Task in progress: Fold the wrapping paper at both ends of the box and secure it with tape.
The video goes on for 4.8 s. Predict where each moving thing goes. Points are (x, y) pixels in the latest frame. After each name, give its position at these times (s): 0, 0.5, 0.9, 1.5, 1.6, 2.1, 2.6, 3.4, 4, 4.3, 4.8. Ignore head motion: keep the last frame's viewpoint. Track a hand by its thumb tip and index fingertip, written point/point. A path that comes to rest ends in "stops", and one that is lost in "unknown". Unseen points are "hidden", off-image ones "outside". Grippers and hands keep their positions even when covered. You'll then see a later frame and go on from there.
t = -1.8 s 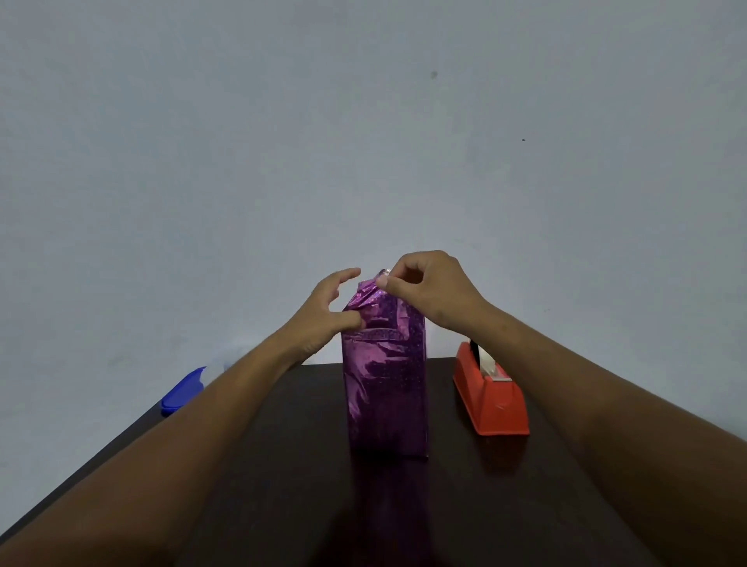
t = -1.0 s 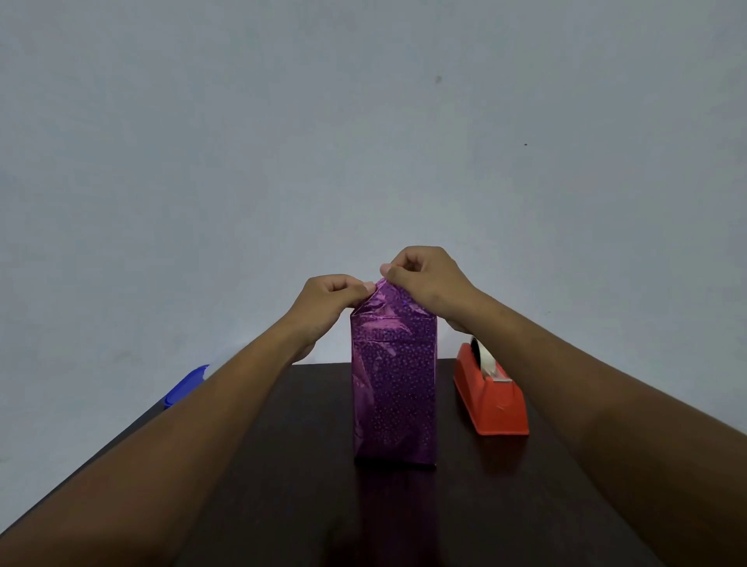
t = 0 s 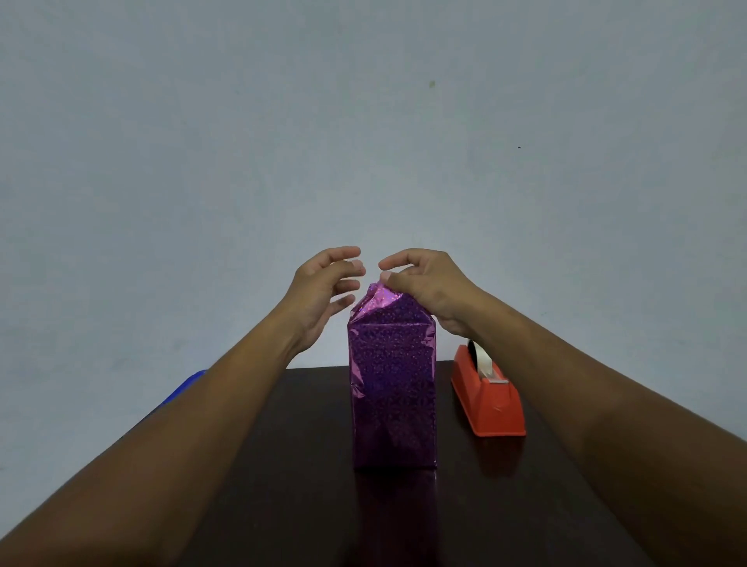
piece of clear tape: hidden hidden hidden hidden hidden hidden hidden hidden hidden (499, 390) (474, 323)
left hand: (360, 268)/(363, 255) (372, 323)/(373, 314) (371, 302)/(370, 305) (369, 306)/(369, 312) (368, 307)/(368, 311) (371, 299)/(367, 309) (368, 317)/(360, 287) (385, 313)/(381, 313) stops
right hand: (379, 277)/(380, 269) (366, 275)/(386, 287) (368, 256)/(391, 270) (405, 295)/(422, 312) (402, 296)/(419, 313) (411, 289)/(422, 302) (411, 309)/(416, 293) (477, 365)/(497, 376) (489, 364)/(501, 371) (500, 394)/(503, 410) (476, 318)/(472, 332)

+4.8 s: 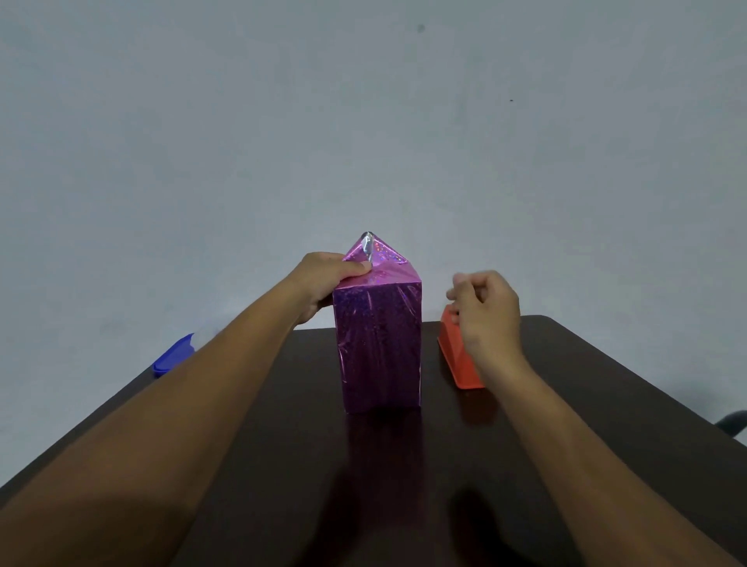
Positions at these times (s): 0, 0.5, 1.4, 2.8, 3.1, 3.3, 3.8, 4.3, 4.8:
box wrapped in shiny purple paper: (379, 336) (381, 338) (380, 337) (378, 337) (377, 336) (375, 337) (378, 340) (351, 346) (362, 345)
piece of clear tape: (458, 279) (373, 236) hidden hidden hidden hidden hidden hidden hidden
piece of clear tape: hidden hidden hidden (484, 353) (467, 287) (389, 247) (362, 273) hidden hidden
left hand: (370, 271)/(366, 272) (371, 274)/(368, 275) (371, 273)/(369, 275) (368, 271)/(364, 272) (369, 271)/(363, 270) (371, 274)/(368, 270) (366, 276)/(370, 273) (341, 270)/(334, 266) (335, 243)/(343, 244)
right hand: (460, 274)/(456, 288) (370, 254)/(369, 216) (466, 336)/(489, 347) (488, 355)/(489, 370) (469, 286)/(464, 290) (390, 257)/(383, 234) (354, 282)/(364, 235) (316, 272)/(355, 280) (329, 290)/(367, 256)

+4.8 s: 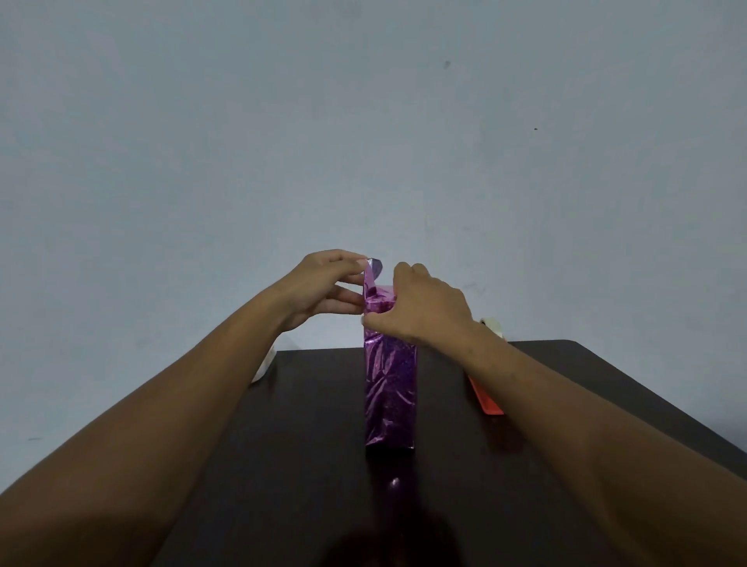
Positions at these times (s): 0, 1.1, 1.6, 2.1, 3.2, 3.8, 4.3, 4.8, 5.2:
left hand: (365, 267)/(372, 268) (380, 281)/(373, 302) (379, 286)/(369, 299) (393, 296)/(386, 307) (378, 257)/(371, 287) (376, 281)/(372, 304) (369, 279)/(363, 292) (366, 297)/(385, 301) (362, 294)/(391, 294)
right hand: (359, 312)/(394, 279) (401, 278)/(415, 295) (403, 282)/(418, 293) (405, 293)/(401, 283) (392, 288)/(414, 294) (406, 295)/(420, 301) (401, 276)/(421, 290) (412, 290)/(397, 301) (420, 295)/(397, 297)

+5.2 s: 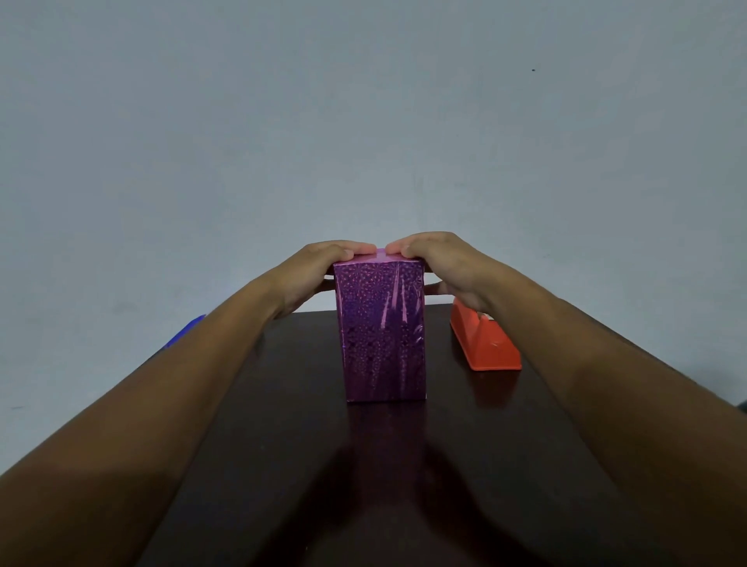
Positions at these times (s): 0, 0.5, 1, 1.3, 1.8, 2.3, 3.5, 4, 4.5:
piece of clear tape: hidden hidden hidden hidden (497, 321) (499, 325) (485, 272) (386, 202) (371, 204)
right hand: (408, 251)/(384, 253) (478, 300)/(499, 313) (482, 292)/(487, 313) (484, 285)/(490, 307) (504, 320)/(492, 342) (506, 328)/(501, 344) (486, 268)/(485, 272) (386, 229)/(377, 171) (369, 219)/(368, 185)

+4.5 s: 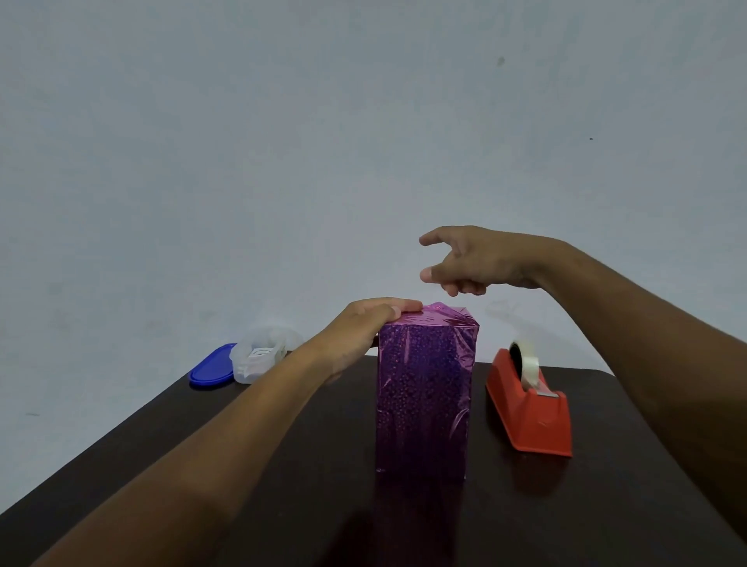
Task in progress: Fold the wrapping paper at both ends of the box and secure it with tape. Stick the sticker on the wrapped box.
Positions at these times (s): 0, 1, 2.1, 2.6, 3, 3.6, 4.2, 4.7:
box wrapped in shiny purple paper: (425, 393) (425, 391) (424, 390) (425, 392) (423, 382) (406, 439) (413, 425) (446, 436)
piece of clear tape: (424, 260) (417, 275) (420, 305) hidden hidden hidden hidden hidden
left hand: (392, 305)/(426, 303) (399, 303)/(407, 273) (395, 304)/(417, 278) (393, 308)/(425, 301) (398, 280)/(402, 312) (397, 360)/(392, 360) (426, 448)/(425, 379) (384, 352)/(371, 367)
right hand: (422, 275)/(421, 239) (410, 287)/(415, 264) (405, 301)/(438, 293) (442, 299)/(461, 318) (470, 289)/(448, 320) (417, 386)/(408, 380) (468, 347)/(460, 382) (441, 362)/(452, 363)

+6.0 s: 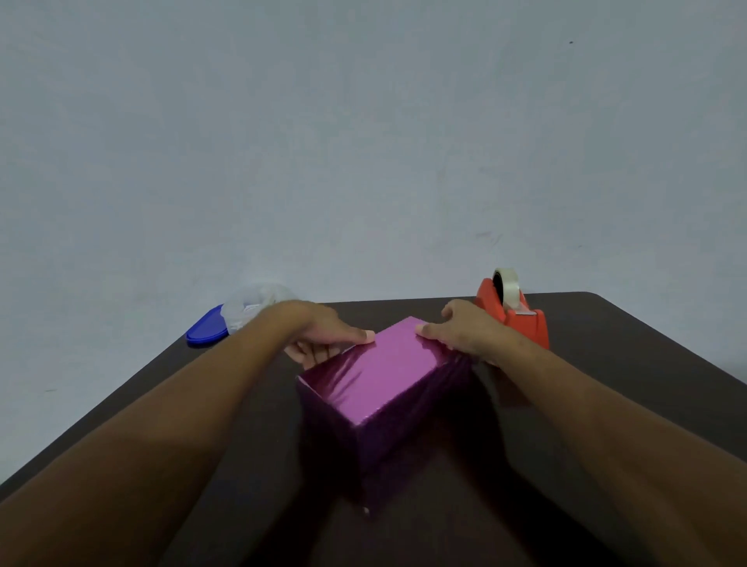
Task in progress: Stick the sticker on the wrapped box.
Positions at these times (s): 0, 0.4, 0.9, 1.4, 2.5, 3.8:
box wrapped in shiny purple paper: (383, 383) (368, 373) (369, 368) (369, 366) (353, 392) (353, 392)
white and red sticker: hidden hidden hidden hidden (234, 348) (285, 286)
left hand: (376, 330)/(334, 359) (380, 295)/(380, 292) (359, 291)/(367, 310) (336, 287)/(368, 311) (204, 310)/(201, 333) (249, 258)/(260, 289)
right hand: (415, 325)/(441, 320) (406, 307)/(410, 328) (412, 302)/(405, 322) (416, 284)/(422, 314) (236, 312)/(239, 314) (284, 273)/(291, 254)

